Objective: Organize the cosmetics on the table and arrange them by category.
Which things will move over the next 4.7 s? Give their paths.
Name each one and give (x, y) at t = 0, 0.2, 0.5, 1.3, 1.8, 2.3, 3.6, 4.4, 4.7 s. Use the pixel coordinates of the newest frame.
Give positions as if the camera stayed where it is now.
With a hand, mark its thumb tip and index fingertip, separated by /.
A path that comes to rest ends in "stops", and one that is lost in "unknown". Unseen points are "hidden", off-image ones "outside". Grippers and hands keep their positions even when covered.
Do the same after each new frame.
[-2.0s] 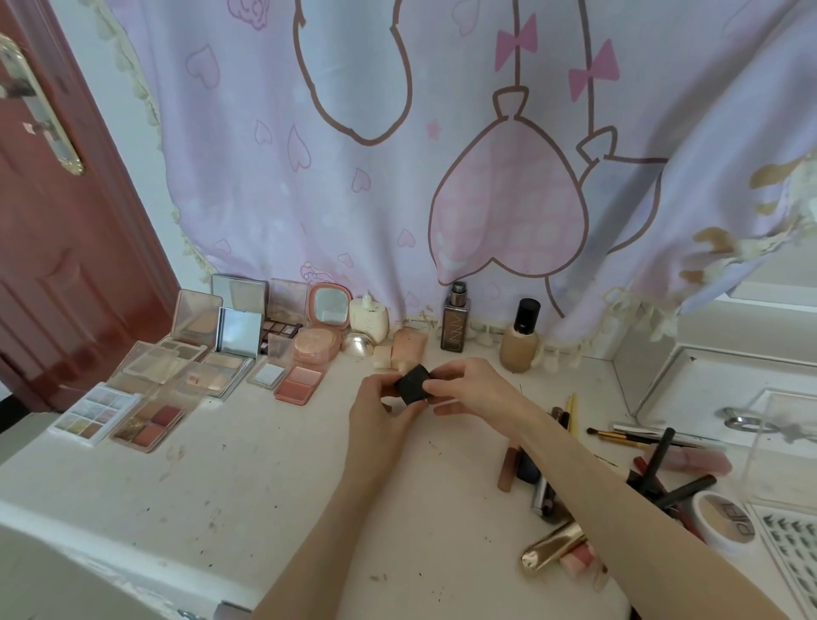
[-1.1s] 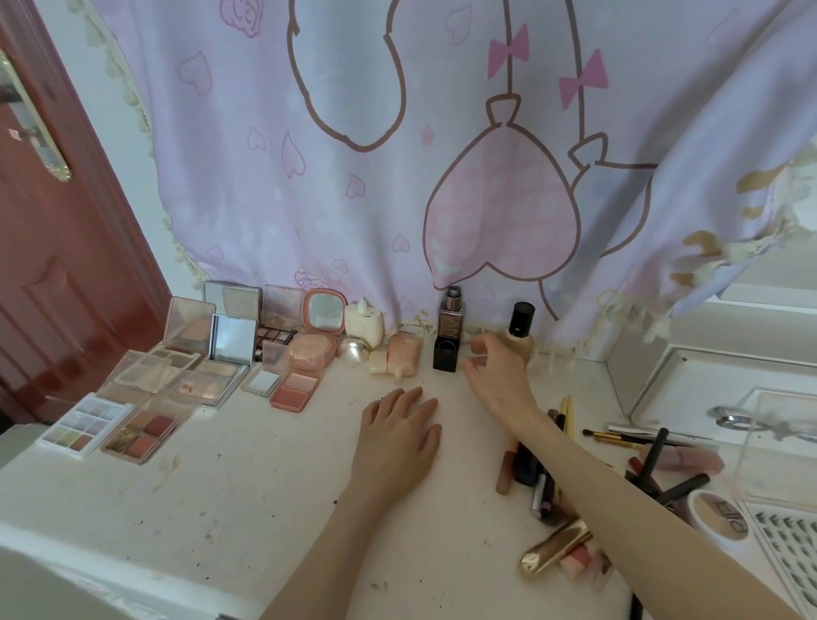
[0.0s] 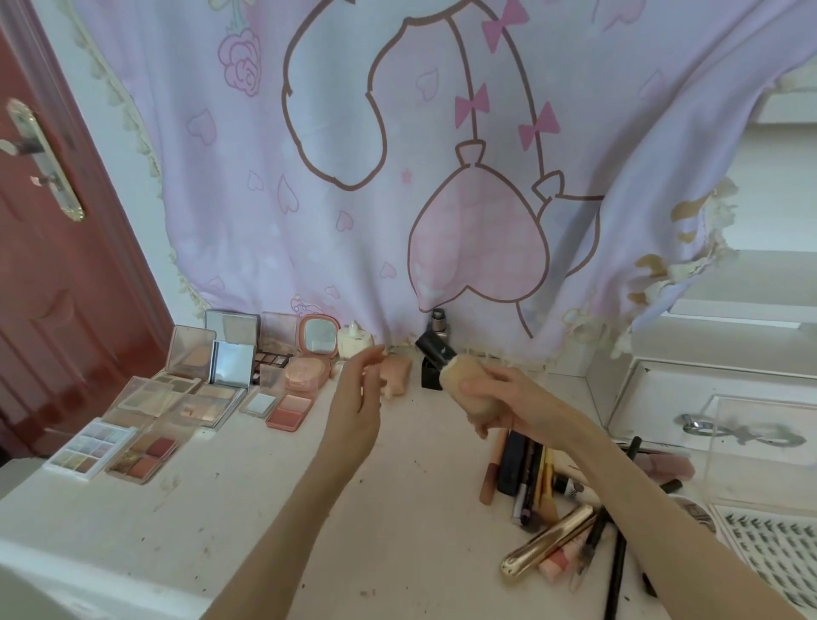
beige foundation bottle: (470, 387) (466, 400) (432, 408) (444, 427) (439, 430) (441, 420) (447, 421) (483, 363) (484, 362)
round black foundation cap with wand: (435, 349) (426, 375) (391, 399) (393, 401) (386, 410) (383, 373) (381, 355) (421, 408) (460, 392)
left hand: (375, 366)/(388, 348) (418, 360)/(432, 365) (386, 343)/(381, 394) (392, 415)/(393, 386) (384, 417)/(392, 398) (380, 340)/(382, 365) (372, 322)/(381, 338) (427, 421)/(424, 400) (458, 400)/(454, 378)
right hand: (453, 383)/(444, 375) (450, 392)/(441, 418) (418, 429)/(429, 419) (424, 423)/(414, 419) (418, 432)/(408, 425) (425, 428)/(435, 424) (432, 431)/(426, 409) (474, 371)/(478, 347) (474, 371)/(476, 354)

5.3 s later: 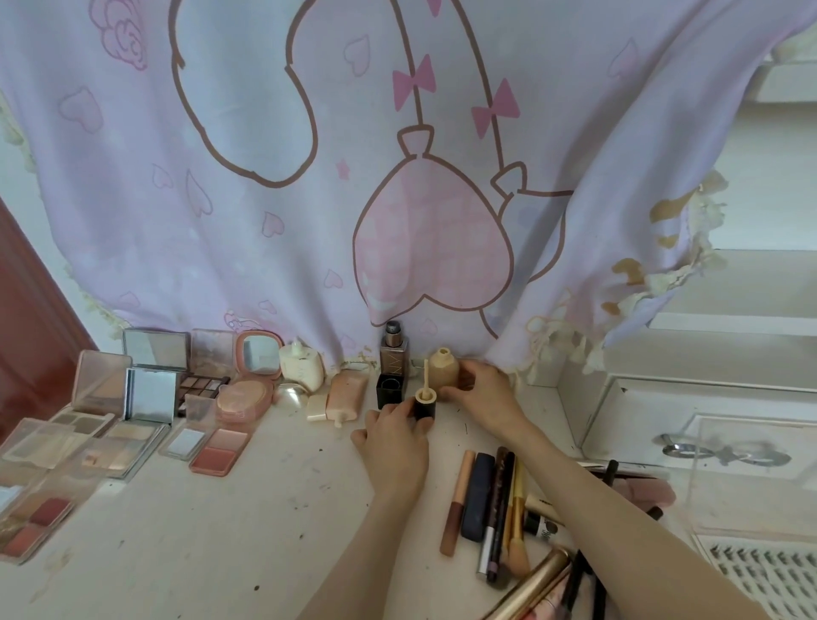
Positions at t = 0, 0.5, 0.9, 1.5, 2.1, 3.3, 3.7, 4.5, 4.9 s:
peach lip gloss tube: (463, 478) (463, 478) (463, 478) (432, 443) (281, 496) (275, 505) (264, 515) (281, 515) (278, 486)
reddish-brown lip gloss cap with wand: (452, 529) (452, 529) (452, 529) (394, 477) (237, 503) (208, 501) (200, 480) (162, 452) (211, 485)
left hand: (421, 410)/(417, 393) (412, 419)/(404, 401) (465, 536)/(443, 501) (382, 474)/(386, 472) (236, 472)/(257, 444) (202, 481)/(210, 474) (194, 456)/(190, 446) (153, 454)/(146, 459) (201, 490)/(192, 478)
right hand: (434, 394)/(437, 370) (461, 393)/(454, 377) (460, 469)/(448, 454) (427, 470)/(420, 426) (257, 510)/(254, 553) (260, 519)/(253, 527) (249, 527)/(242, 531) (269, 510)/(258, 516) (269, 476)/(261, 489)

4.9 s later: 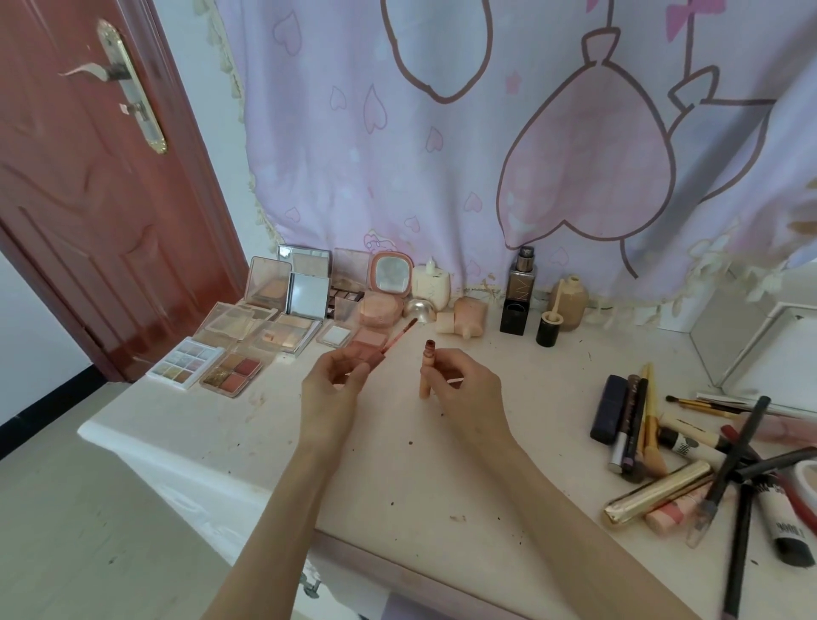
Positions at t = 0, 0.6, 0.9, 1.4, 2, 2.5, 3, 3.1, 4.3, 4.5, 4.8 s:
peach lip gloss tube: (426, 369) (412, 351) (411, 338) stops
reddish-brown lip gloss cap with wand: (375, 358) (380, 356) (388, 345) (396, 338) stops
navy lipstick with pale tip: (606, 426) (606, 426) (606, 426) (606, 426) (606, 426) (606, 426) (573, 395) (566, 387) (552, 353) (546, 355) (544, 355)
navy lipstick cap: (614, 392) (614, 392) (614, 392) (614, 392) (614, 392) (614, 392) (601, 389) (597, 380) (631, 385) (635, 374) (619, 366)
left hand: (365, 362)/(361, 349) (378, 368)/(388, 358) (382, 353)/(390, 350) (387, 341)/(391, 330) (390, 357)/(382, 333) (565, 416)/(572, 403) (572, 391)/(570, 380) (564, 383)/(566, 372) (520, 351)/(529, 348) (531, 369)/(534, 347) (540, 368)/(540, 354)
right hand: (422, 358)/(418, 365) (407, 359)/(408, 353) (409, 350)/(408, 344) (412, 346)/(415, 340) (426, 357)/(431, 335) (615, 378)/(594, 369) (618, 388)/(597, 366) (613, 386)/(597, 356) (605, 381)/(600, 354) (608, 371)/(615, 350) (601, 371)/(605, 350)

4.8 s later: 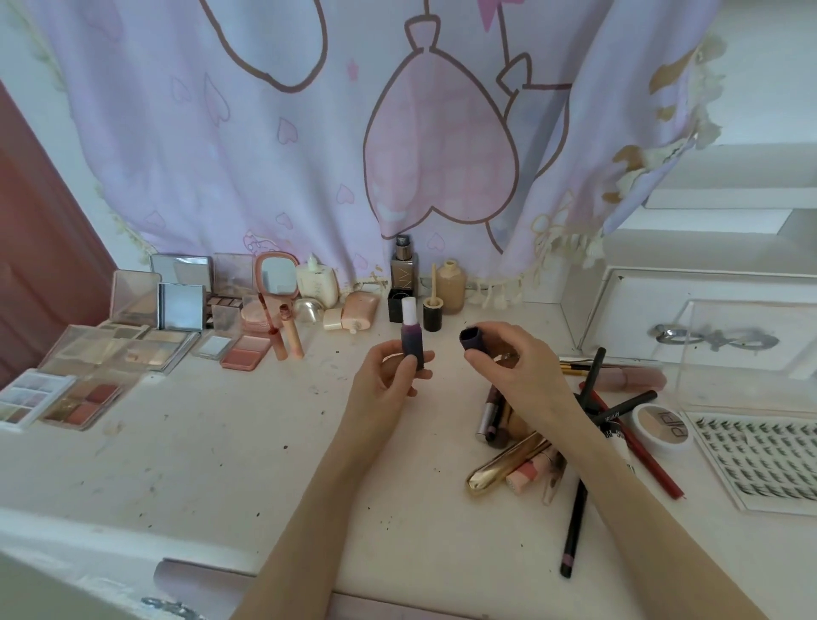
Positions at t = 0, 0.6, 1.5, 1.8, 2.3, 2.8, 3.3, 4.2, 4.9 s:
navy lipstick with pale tip: (411, 339) (323, 356) (316, 343) stops
navy lipstick cap: (475, 340) (379, 355) (339, 347) stops
slim brown lip gloss tube: (494, 382) (494, 382) (494, 382) (494, 382) (494, 382) (492, 376) (478, 341) (419, 375) (406, 390)
silver lip gloss cap with wand: (486, 419) (486, 419) (486, 419) (486, 419) (486, 419) (459, 403) (430, 367) (378, 358) (355, 342)
left hand: (410, 352)/(411, 338) (315, 368)/(320, 354) (314, 357)/(324, 341) (314, 362)/(325, 340) (428, 397)/(434, 388) (466, 401)/(478, 393) (420, 366)/(431, 353) (368, 333)/(385, 341) (359, 341)/(362, 321)
right hand: (463, 348)/(463, 327) (377, 361)/(373, 347) (343, 354)/(335, 336) (344, 352)/(346, 321) (487, 364)/(472, 356) (498, 382)/(492, 371) (505, 358)/(511, 328) (390, 364)/(384, 384) (377, 366)/(362, 388)

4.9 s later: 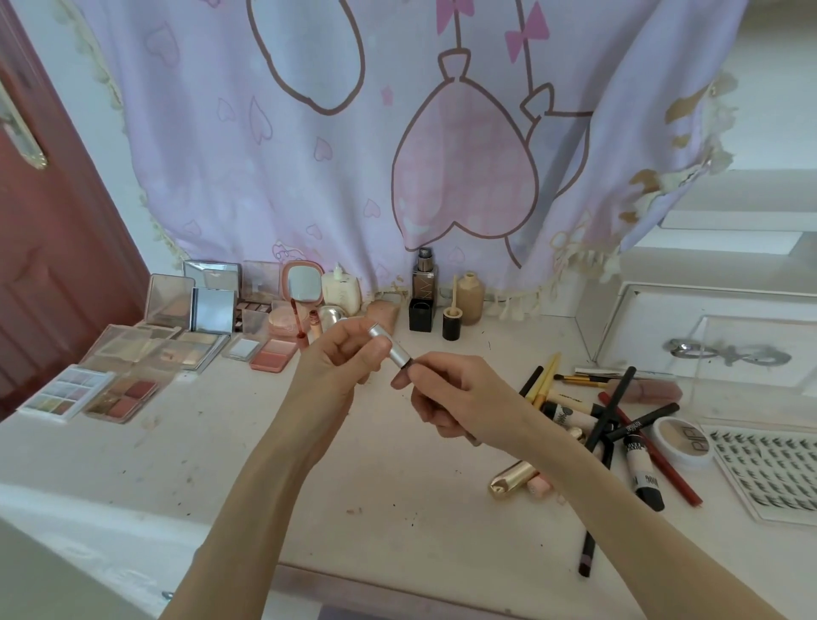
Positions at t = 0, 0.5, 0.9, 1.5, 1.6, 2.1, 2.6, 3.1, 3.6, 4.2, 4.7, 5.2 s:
slim brown lip gloss tube: (434, 392) (455, 400) (454, 374) (469, 336) (475, 336) (502, 332) (511, 344) (464, 366) (446, 385) (449, 386) (444, 383) (444, 379)
silver lip gloss cap with wand: (389, 345) (413, 331) (416, 310) (411, 290) (408, 283) (344, 269) (398, 306) (425, 362) (405, 377) (419, 386) (427, 385) (433, 385)
left hand: (392, 344)/(395, 326) (408, 333)/(425, 319) (415, 301)/(425, 296) (416, 267)/(401, 303) (403, 261)/(390, 295) (326, 248)/(341, 254) (375, 296)/(377, 298) (410, 359)/(406, 363) (400, 376)/(396, 379) (412, 378)/(402, 373) (420, 374)/(415, 382) (423, 378)/(426, 384)
right hand: (407, 368)/(393, 389) (425, 361)/(405, 381) (427, 340)/(408, 355) (443, 337)/(436, 338) (446, 339)/(440, 336) (480, 337)/(473, 335) (505, 321)/(490, 328) (463, 348)/(457, 357) (443, 372)/(447, 374) (442, 359)/(449, 374) (440, 358)/(444, 366) (447, 364)/(445, 360)

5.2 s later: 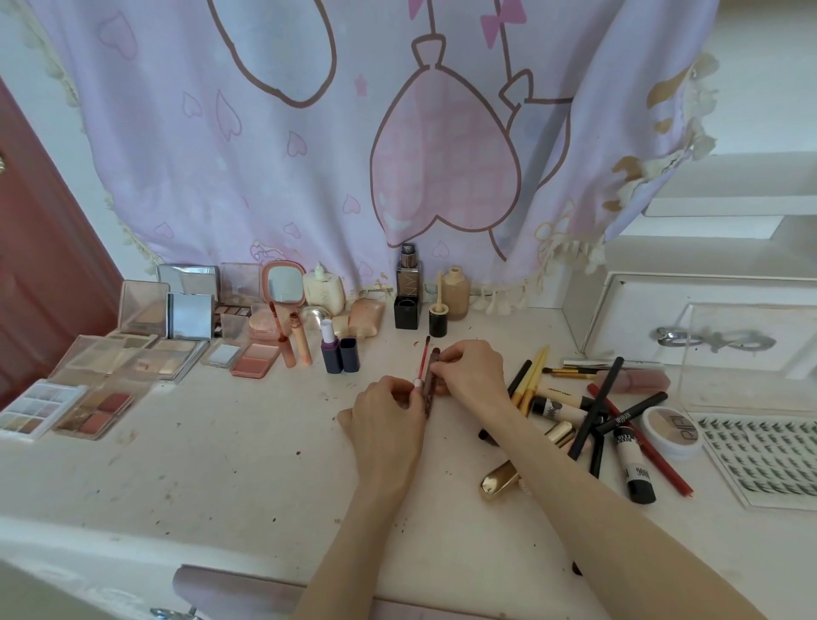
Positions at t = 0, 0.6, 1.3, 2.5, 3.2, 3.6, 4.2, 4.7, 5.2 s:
thin black eyeliner pen: (518, 377) (519, 406) (553, 368) (496, 209) (679, 273) (688, 264) outside outside outside
thin black eyeliner cap: (484, 435) (485, 424) (475, 374) (485, 262) (594, 260) (542, 304) (680, 439) (758, 542) (755, 516)
left hand: (409, 378)/(413, 383) (479, 403)/(477, 382) (466, 363)/(477, 350) (482, 245)/(489, 245) (529, 296)/(538, 293) (560, 301)/(574, 289) (692, 422)/(694, 427) (789, 553)/(789, 545) (776, 524)/(767, 515)
right hand: (435, 362)/(433, 358) (498, 373)/(485, 371) (515, 376)/(501, 347) (505, 300)/(492, 312) (592, 289)/(565, 300) (581, 322)/(568, 329) outside/(781, 466) outside outside

